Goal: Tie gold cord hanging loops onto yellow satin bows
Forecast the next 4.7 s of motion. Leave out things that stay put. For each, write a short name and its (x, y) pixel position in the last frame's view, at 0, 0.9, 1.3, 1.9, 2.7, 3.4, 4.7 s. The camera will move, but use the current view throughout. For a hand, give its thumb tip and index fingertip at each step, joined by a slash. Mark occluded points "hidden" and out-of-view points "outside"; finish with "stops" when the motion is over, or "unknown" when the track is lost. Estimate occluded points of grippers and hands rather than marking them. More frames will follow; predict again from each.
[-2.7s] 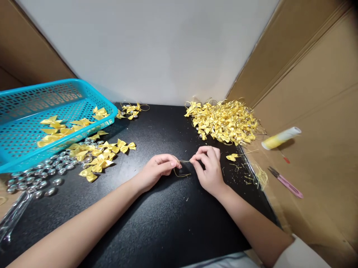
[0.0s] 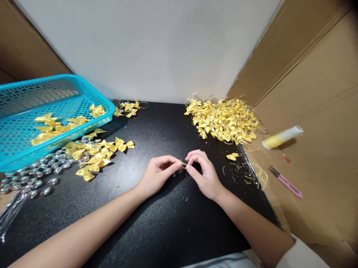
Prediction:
thin gold cord: (184, 165) (181, 164) (186, 165) (186, 173) (183, 165) (181, 171) (187, 162)
left hand: (183, 164)/(182, 168) (183, 164)/(183, 171) (183, 171)/(180, 177) (187, 174)/(184, 182) (176, 170)/(174, 177) (176, 173)/(169, 181) (181, 163)/(182, 169)
right hand: (187, 166)/(188, 169) (182, 168)/(181, 167) (194, 158)/(196, 168) (188, 164)/(188, 172) (186, 166)/(189, 171) (187, 166)/(190, 170) (192, 160)/(193, 165)

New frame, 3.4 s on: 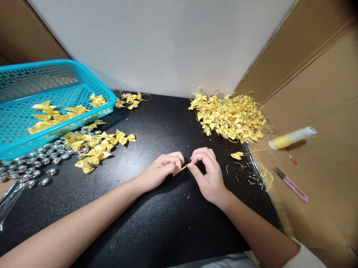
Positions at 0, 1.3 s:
thin gold cord: (183, 168) (190, 159)
left hand: (178, 170)/(171, 178) (184, 160)/(184, 166)
right hand: (191, 163)/(193, 168) (196, 157)/(196, 162)

